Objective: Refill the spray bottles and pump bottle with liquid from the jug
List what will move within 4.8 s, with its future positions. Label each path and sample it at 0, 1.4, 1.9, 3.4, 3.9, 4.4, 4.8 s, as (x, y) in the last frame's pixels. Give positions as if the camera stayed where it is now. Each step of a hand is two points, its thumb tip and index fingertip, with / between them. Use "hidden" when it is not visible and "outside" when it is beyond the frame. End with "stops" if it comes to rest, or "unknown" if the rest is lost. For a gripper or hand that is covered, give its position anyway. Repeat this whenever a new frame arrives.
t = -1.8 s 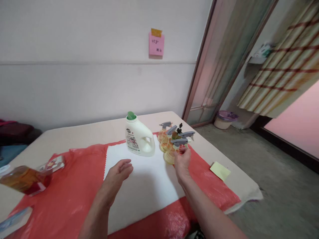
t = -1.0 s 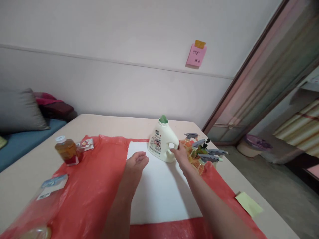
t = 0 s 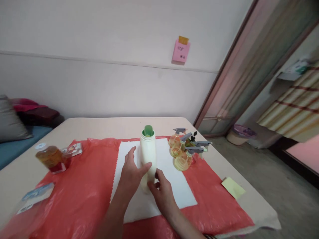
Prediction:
white jug with green spout: (148, 156) (142, 153) (146, 151) (146, 151) (146, 155) (154, 146) (167, 143)
clear yellow spray bottle: (183, 161) (183, 161) (183, 161) (183, 161) (183, 161) (180, 164) (169, 175)
grey trigger spray head with tube: (194, 150) (194, 150) (194, 150) (194, 150) (194, 150) (195, 149) (186, 152)
left hand: (149, 162)/(136, 147) (141, 157)/(130, 146) (161, 166)/(147, 150) (151, 163)/(147, 157) (142, 161)/(132, 158) (153, 155)/(147, 154) (163, 168)/(148, 153)
right hand: (150, 183)/(149, 174) (158, 177)/(155, 173) (178, 171)/(177, 160) (196, 163)/(198, 163) unknown

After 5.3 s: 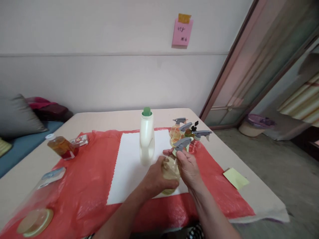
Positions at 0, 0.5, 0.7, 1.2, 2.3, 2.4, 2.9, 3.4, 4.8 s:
clear yellow spray bottle: (170, 173) (153, 158) (153, 158) (146, 162) (146, 162) (150, 158) (171, 146) (181, 144) (177, 124)
grey trigger spray head with tube: (182, 144) (142, 127) (139, 127) (121, 141) (106, 139) (85, 138) (120, 153) (125, 154) (125, 154)
left hand: (178, 182)/(172, 164) (162, 164)/(151, 146) (159, 161)/(150, 145) (129, 144)/(132, 143) (109, 139)/(115, 139) (91, 139)/(100, 139) (126, 157)/(120, 157) (151, 149)/(149, 147) (165, 160)/(166, 158)
right hand: (176, 151)/(170, 152) (170, 150)/(153, 153) (165, 153)/(151, 156) (158, 158)/(147, 155) (158, 164)/(153, 153) (161, 161)/(154, 154) (179, 151)/(172, 146) (192, 147)/(184, 143) (178, 119)/(178, 114)

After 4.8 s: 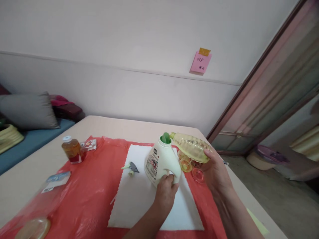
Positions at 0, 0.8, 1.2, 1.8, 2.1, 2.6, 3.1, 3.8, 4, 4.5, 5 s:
clear yellow spray bottle: (193, 147) (184, 138) (175, 130) (178, 137) (187, 153) (199, 168) (192, 183) (165, 187) (166, 184) (172, 185) (161, 189)
grey trigger spray head with tube: (133, 168) (133, 168) (133, 168) (133, 168) (133, 168) (133, 168) (123, 149) (107, 151) (117, 148) (146, 153) (146, 152)
left hand: (176, 184)/(177, 183) (175, 186)/(175, 183) (176, 188)/(174, 183) (174, 190)/(173, 183) (173, 190)/(172, 185) (149, 173)/(147, 176) (130, 152)/(126, 155) (112, 149)/(112, 151) (123, 150)/(122, 150) (152, 159)/(153, 155) (149, 161)/(150, 155)
right hand: (202, 148)/(199, 140) (185, 138)/(192, 127) (173, 125)/(181, 117) (180, 130)/(188, 124) (197, 150)/(196, 145) (212, 171)/(198, 164) (209, 179)/(194, 174) (180, 185)/(170, 179) (182, 185)/(172, 179) (185, 200)/(184, 181) (181, 190)/(163, 184)

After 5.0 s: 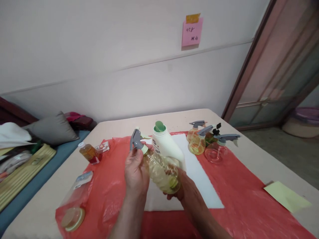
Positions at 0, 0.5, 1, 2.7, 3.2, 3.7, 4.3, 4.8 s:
clear yellow spray bottle: (162, 173) (162, 166) (161, 170) (133, 143) stops
grey trigger spray head with tube: (137, 141) (133, 141) (134, 142) (126, 131) stops
clear pink spray bottle: (216, 153) (216, 153) (216, 153) (216, 153) (216, 153) (213, 156) (181, 195) (167, 187)
grey trigger spray head with tube: (228, 138) (228, 138) (228, 138) (228, 138) (228, 138) (237, 142) (172, 165) (132, 155)
left hand: (139, 148)/(141, 143) (138, 148)/(139, 142) (139, 150)/(138, 142) (124, 136)/(120, 135) (158, 159)/(147, 152) (167, 167)/(164, 158) (193, 202)/(174, 170) (153, 169)/(153, 159)
right hand: (180, 170)/(166, 168) (176, 176)/(169, 161) (182, 172)/(165, 165) (203, 154)/(198, 155) (224, 147)/(227, 147) (222, 143)/(226, 143) (199, 191)/(187, 163) (190, 175)/(162, 174)

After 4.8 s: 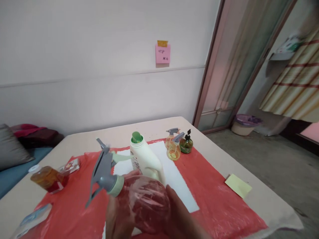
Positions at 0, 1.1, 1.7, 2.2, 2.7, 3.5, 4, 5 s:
clear pink spray bottle: (146, 202) (132, 208) (132, 200) (135, 191) (156, 159) (144, 135) (134, 126) (166, 151)
grey trigger spray head with tube: (103, 175) (69, 200) (81, 192) (49, 208) (77, 188) (89, 177) (91, 175) (72, 189)
left hand: (128, 187)/(129, 175) (100, 191)/(109, 185) (105, 179)/(115, 178) (60, 188)/(85, 180) (94, 171)/(102, 176) (94, 168)/(107, 171) (94, 169)/(109, 174) (74, 176)/(89, 175)
right hand: (164, 186)/(139, 190) outside/(142, 183) (147, 191)/(132, 186) (148, 207)/(145, 179) (166, 167)/(167, 151) (143, 137)/(152, 116) (130, 124)/(135, 109) (181, 154)/(170, 151)

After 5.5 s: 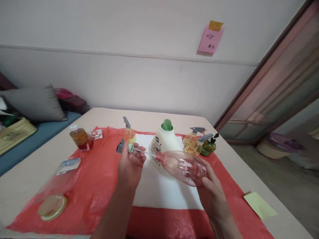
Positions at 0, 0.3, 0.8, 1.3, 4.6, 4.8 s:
clear pink spray bottle: (182, 167) (174, 171) (163, 175) (156, 172) (124, 146) (124, 146)
grey trigger spray head with tube: (123, 147) (141, 150) (133, 151) (127, 150) (121, 135) (121, 135)
left hand: (127, 141)/(137, 145) (145, 147)/(154, 150) (141, 149)/(146, 153) (134, 147)/(140, 151) (133, 143)/(117, 137) (131, 142)/(110, 136)
right hand: (200, 174)/(194, 158) (184, 182)/(188, 162) (179, 173)/(168, 170) (167, 182)/(166, 164) (179, 177)/(178, 168) (194, 170)/(195, 163)

